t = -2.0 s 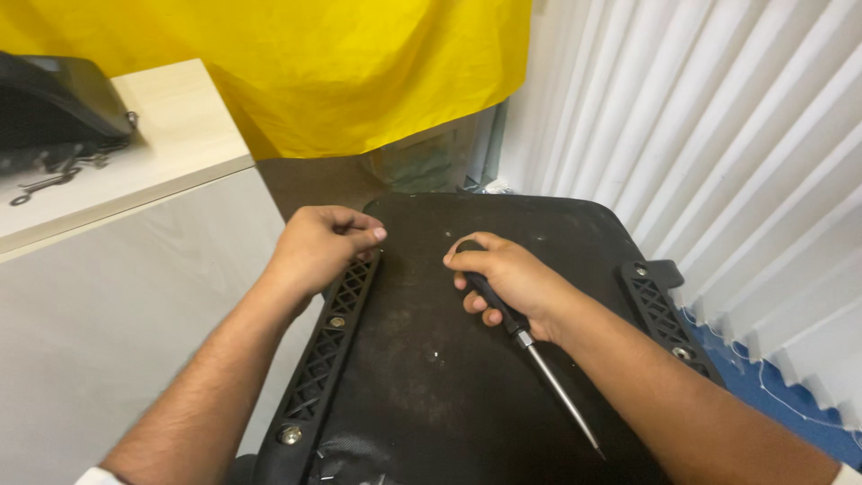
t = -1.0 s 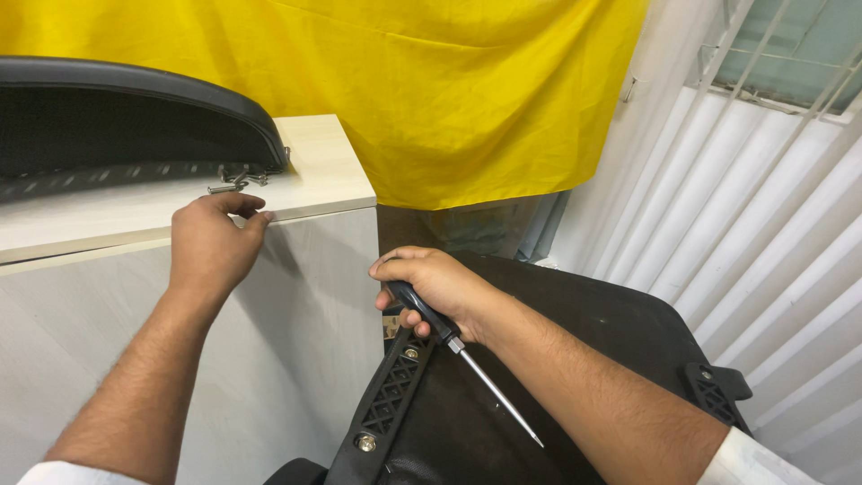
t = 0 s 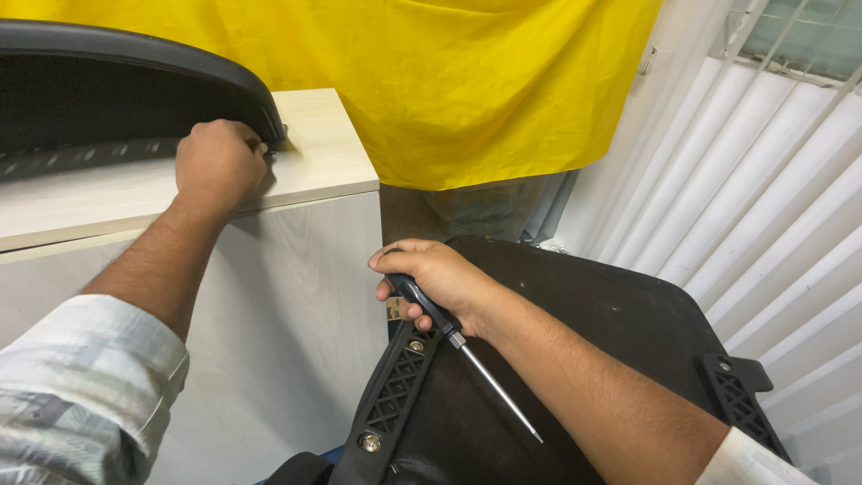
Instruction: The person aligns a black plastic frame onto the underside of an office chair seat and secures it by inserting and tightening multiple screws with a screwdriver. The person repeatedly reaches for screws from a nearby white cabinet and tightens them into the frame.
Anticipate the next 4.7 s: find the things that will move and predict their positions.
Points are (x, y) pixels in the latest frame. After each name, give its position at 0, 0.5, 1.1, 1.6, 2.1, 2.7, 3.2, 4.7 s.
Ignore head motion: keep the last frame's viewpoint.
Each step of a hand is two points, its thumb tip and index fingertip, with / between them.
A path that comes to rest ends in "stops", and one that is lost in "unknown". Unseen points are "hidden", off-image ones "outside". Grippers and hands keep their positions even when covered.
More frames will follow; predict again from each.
black-handled screwdriver: (457, 339) (464, 346) (505, 348) (588, 367) (748, 420) (823, 477) outside outside
small metal screw: hidden hidden (352, 168) (507, 238) (640, 317) (713, 357) (785, 411) (767, 435)
left hand: (262, 151)/(256, 146) (262, 156)/(264, 155) (350, 175)/(344, 166) (522, 243)/(510, 235) (640, 311)/(635, 318) (706, 354)/(703, 358) (759, 401)/(766, 392) (774, 432)/(768, 426)
right hand: (376, 262)/(371, 268) (388, 266)/(380, 273) (438, 263)/(432, 269) (530, 272)/(524, 274) (648, 323)/(646, 322) (723, 356)/(717, 359) (802, 405)/(796, 416) (763, 435)/(790, 449)

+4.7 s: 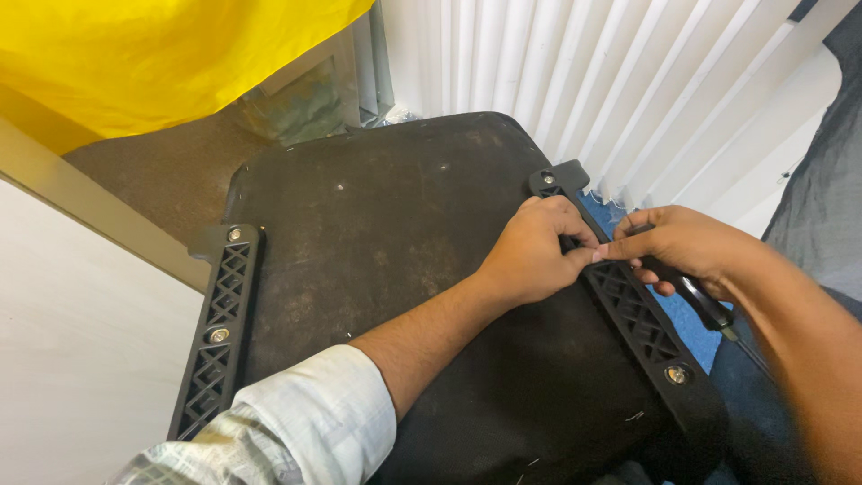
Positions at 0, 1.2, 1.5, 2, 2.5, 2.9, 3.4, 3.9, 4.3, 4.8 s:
black-handled screwdriver: (721, 323) (647, 198) (651, 155) (660, 152) (661, 154) (658, 163) (655, 176) (647, 180) (653, 175) (663, 179)
small metal screw: (597, 256) (601, 261) (602, 260) (600, 260) (602, 265) (603, 269) (605, 273) (603, 277) (602, 274) (598, 272)
left hand: (596, 253)/(590, 250) (598, 267)/(594, 267) (591, 258)/(595, 255) (584, 256)/(595, 248) (590, 261)/(597, 252) (590, 262)/(596, 252) (612, 249)/(618, 225) (607, 241)/(624, 230) (611, 246)/(626, 233) (616, 257)/(611, 234)
right hand: (597, 255)/(621, 256) (641, 90)/(631, 93) (743, 19)/(687, 22) (757, 28)/(719, 17) (697, 44)/(741, 19) (735, 42)/(743, 23) (695, 64)/(708, 25) (707, 60)/(708, 5) (669, 40)/(715, 4) (697, 44)/(740, 36)

